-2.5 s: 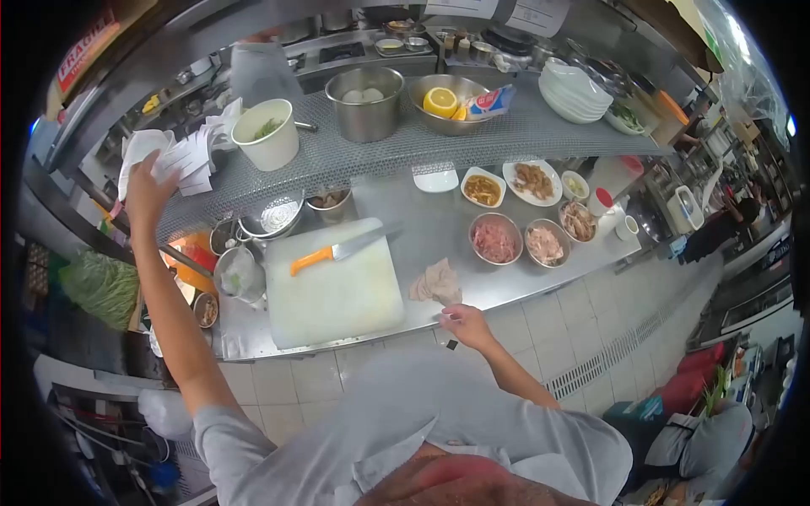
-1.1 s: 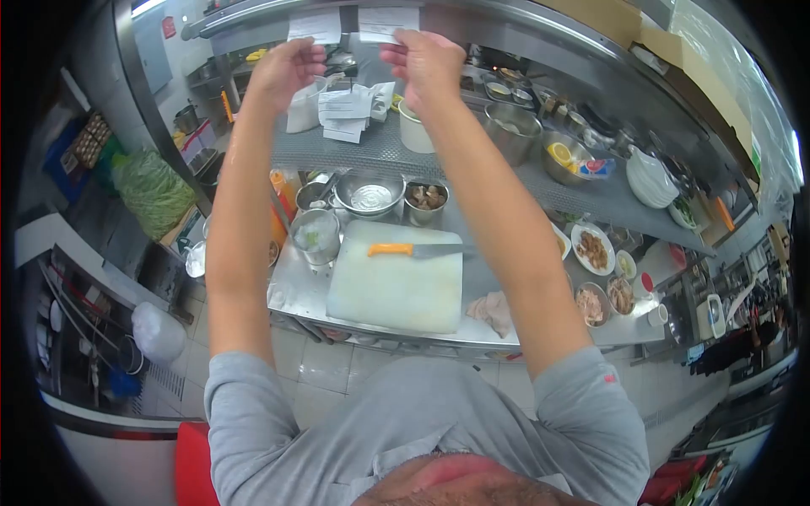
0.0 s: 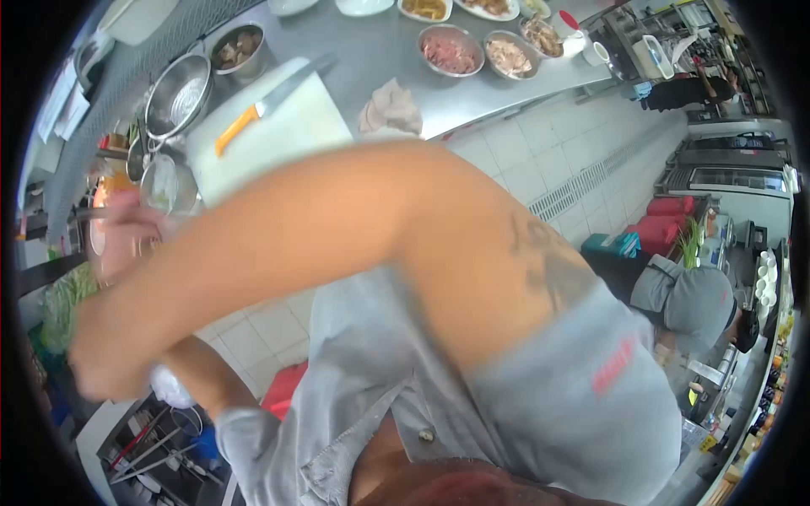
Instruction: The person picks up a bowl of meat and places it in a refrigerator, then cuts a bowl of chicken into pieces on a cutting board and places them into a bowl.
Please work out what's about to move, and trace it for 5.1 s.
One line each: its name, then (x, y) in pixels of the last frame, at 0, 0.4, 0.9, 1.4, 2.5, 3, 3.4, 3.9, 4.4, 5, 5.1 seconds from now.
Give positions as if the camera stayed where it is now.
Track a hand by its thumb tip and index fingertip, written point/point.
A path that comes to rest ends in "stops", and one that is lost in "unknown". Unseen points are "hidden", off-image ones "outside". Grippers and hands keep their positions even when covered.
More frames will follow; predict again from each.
steel bowl of raw red meat: (451, 52) (451, 52) (451, 52) (455, 44) (639, 147) (672, 143) (692, 152) (711, 169) (720, 192) (727, 189) (728, 190)
left hand: (162, 238)/(167, 224) (385, 187)/(381, 177) (441, 150)/(437, 149) (401, 74)/(395, 82) (618, 132)/(616, 130) (656, 130)/(655, 131) (685, 138)/(684, 136) (706, 157)/(705, 156) (721, 170)/(719, 170) (740, 172)/(739, 171) (746, 174)/(745, 172)
right hand: (175, 308)/(165, 291) (477, 171)/(475, 162) (497, 79)/(502, 78) (459, 55)/(459, 52) (638, 160)/(644, 155) (670, 144)/(679, 140) (700, 168)/(699, 172) (707, 181)/(707, 184) (717, 200)/(716, 199) (725, 197)/(724, 196) (726, 197)/(725, 197)

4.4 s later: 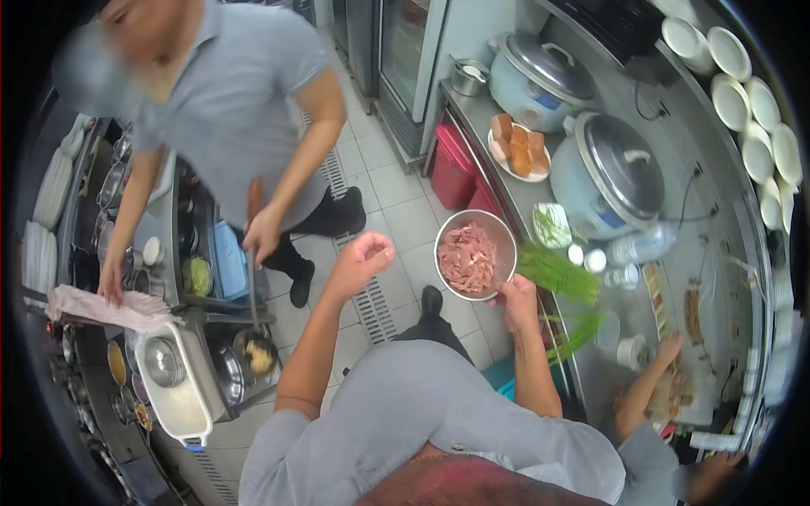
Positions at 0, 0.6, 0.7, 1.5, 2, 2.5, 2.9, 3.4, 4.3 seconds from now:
steel bowl of raw red meat: (475, 254) (444, 85) (444, 72) (457, 49) outside outside outside hidden hidden
glass refrigerator door: (408, 63) (408, 63) (408, 63) outside outside outside outside outside hidden
left hand: (391, 251)/(389, 250) (388, 21)/(384, 25) outside outside outside outside outside outside (499, 96)/(521, 103)
right hand: (497, 283)/(492, 279) (467, 108)/(465, 109) (468, 95)/(465, 96) (471, 71)/(469, 70) (412, 13)/(411, 15) outside outside (406, 88)/(405, 95) (348, 345)/(335, 343)

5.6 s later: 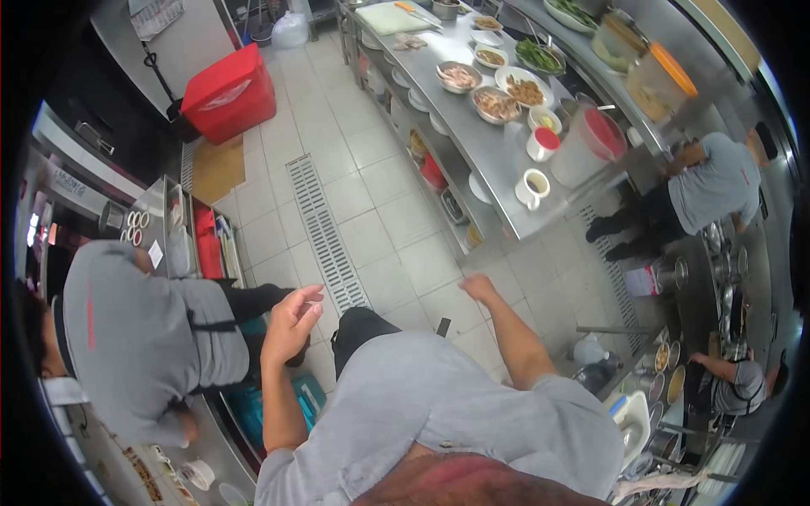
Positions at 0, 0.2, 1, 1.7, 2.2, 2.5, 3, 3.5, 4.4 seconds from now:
white square dish of fried food: (487, 23) (487, 23) (487, 23) (487, 23) (487, 23) (487, 23) (478, 24) (454, 7) (231, 88)
left hand: (318, 307)/(318, 289) (281, 231)/(285, 221) (277, 64)/(280, 66) (297, 9)/(301, 11) (309, 4)/(312, 6) (314, 2)/(316, 5) (315, 2)/(318, 6) outside (325, 7)/(328, 13)
right hand: (456, 285)/(465, 286) (407, 203)/(417, 195) (395, 38)/(408, 31) (394, 37)/(405, 37) (441, 24)/(442, 27) (471, 25)/(470, 28) (480, 29)/(481, 32) (461, 22)/(461, 25) (222, 105)/(227, 108)

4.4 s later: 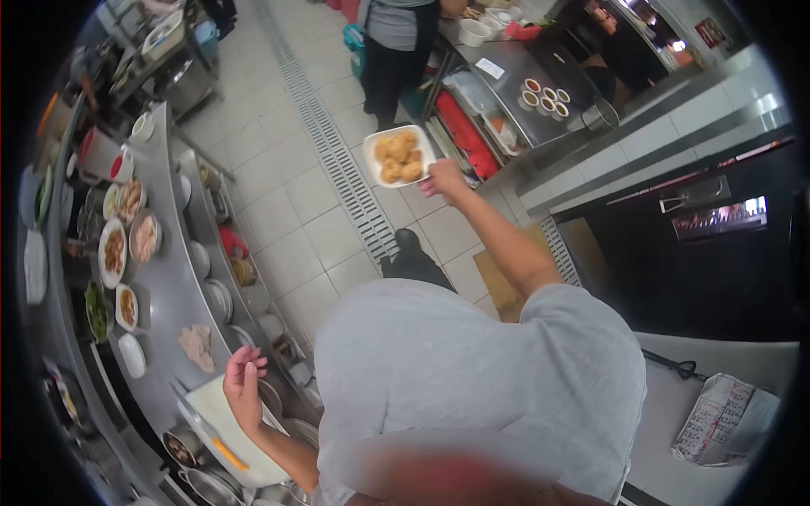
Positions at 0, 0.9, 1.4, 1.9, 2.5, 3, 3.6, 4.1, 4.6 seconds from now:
beige wiping cloth: (197, 345) (197, 345) (197, 345) (197, 345) (197, 345) (197, 345) (197, 345) (197, 345) (173, 339)
white square dish of fried food: (399, 157) (510, 68) hidden hidden hidden (482, 60) (482, 60) hidden hidden
left hand: (251, 362)/(249, 346) (380, 182)/(368, 186) (336, 308)/(325, 305) (309, 359)/(290, 345) (281, 255)/(284, 247) (292, 218)/(290, 214) (301, 241)/(290, 238) (289, 372)/(283, 375) (267, 375)/(269, 374)
right hand: (428, 167)/(422, 170) (501, 86)/(501, 86) (420, 162)/(421, 170) (348, 206)/(348, 218) (307, 261)/(299, 258) (301, 255)/(291, 256) (268, 254)/(273, 266) (246, 307)/(224, 308) (188, 341)/(175, 348)

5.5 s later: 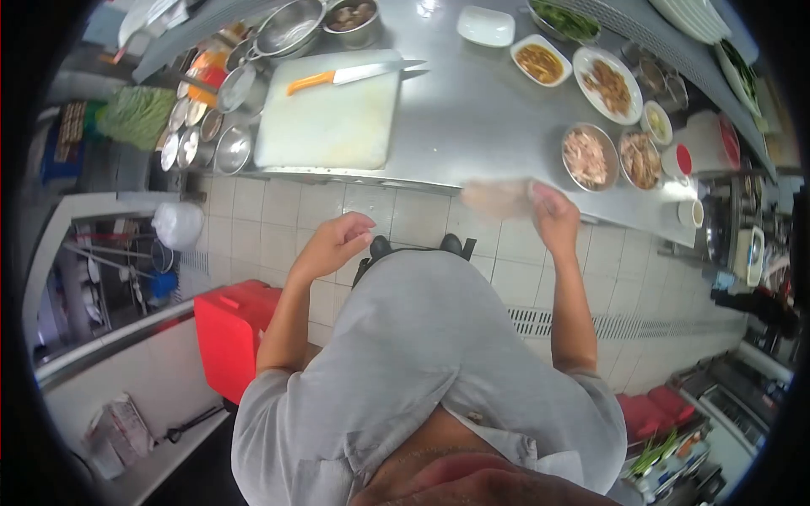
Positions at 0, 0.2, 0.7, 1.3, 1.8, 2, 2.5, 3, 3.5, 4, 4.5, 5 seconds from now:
beige wiping cloth: (499, 197) (454, 114) (389, 180) (443, 160) (522, 142) stops
steel bowl for chicken: (590, 157) (590, 157) (590, 157) (590, 157) (590, 157) (590, 157) (588, 157) (473, 127) (444, 122) (427, 111) (413, 96) (451, 102)
orange-handled knife: (347, 75) (347, 75) (347, 75) (347, 75) (347, 75) (347, 75) (347, 75) (347, 75) (341, 75) (337, 64) (327, 64) (336, 69)
pile of cooked chicken pieces: (586, 157) (586, 157) (586, 157) (586, 157) (586, 157) (586, 157) (586, 159) (471, 130) (442, 124) (426, 113) (412, 100) (451, 104)
left hand: (369, 237)/(369, 227) (336, 255)/(336, 245) (276, 294)/(279, 287) (152, 370)/(154, 369) outside outside (347, 278)/(368, 267) (318, 181)/(319, 170) (296, 84)/(300, 73) (306, 78)/(308, 75) (289, 132)/(291, 118) (319, 110)/(319, 108)
right hand: (538, 199)/(537, 185) (476, 141)/(472, 128) (398, 166)/(383, 158) (448, 184)/(444, 181) (516, 164)/(525, 157) (563, 170)/(558, 175) (588, 185)/(587, 188) (497, 149)/(498, 154) (459, 145)/(457, 149) (437, 138)/(438, 138) (426, 121)/(427, 122) (445, 140)/(437, 147)

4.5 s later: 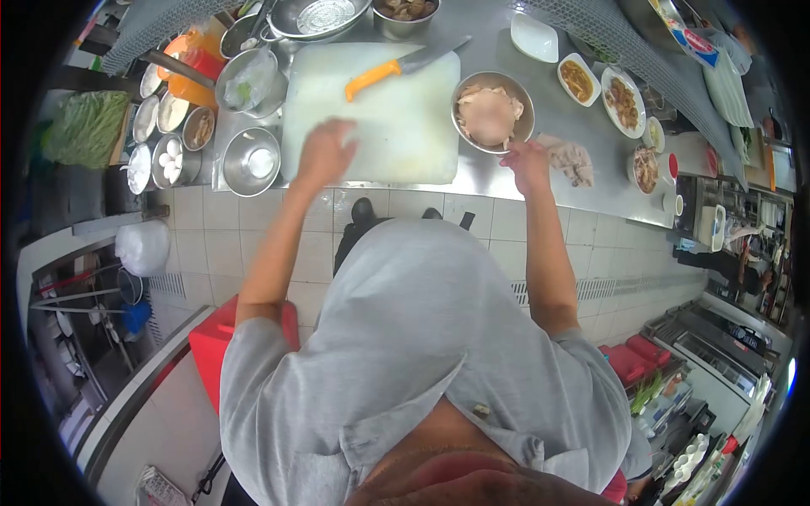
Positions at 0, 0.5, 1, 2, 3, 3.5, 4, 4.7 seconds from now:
steel bowl for chicken: (492, 113) (524, 122) (524, 122) (524, 122) (524, 122) (442, 99) (363, 92) (437, 54)
orange-handled knife: (408, 63) (407, 69) (445, 114) (422, 108) (379, 60) stops
pile of cooked chicken pieces: (489, 115) (522, 122) (522, 122) (522, 122) (522, 122) (442, 97) (362, 105) (374, 105)
left hand: (353, 143)/(353, 125) (381, 115)/(373, 111) (432, 205)/(423, 208) (243, 271)/(238, 250) (309, 205)/(298, 175) (404, 147)/(348, 98) (383, 138)/(324, 106) (359, 134)/(317, 105)
right hand: (512, 144)/(511, 143) (519, 160)/(508, 164) (451, 150)/(452, 130) (437, 148)/(428, 124) (529, 147)/(521, 153) (473, 118)/(474, 122) (398, 97)/(403, 97) (472, 80)/(472, 83)

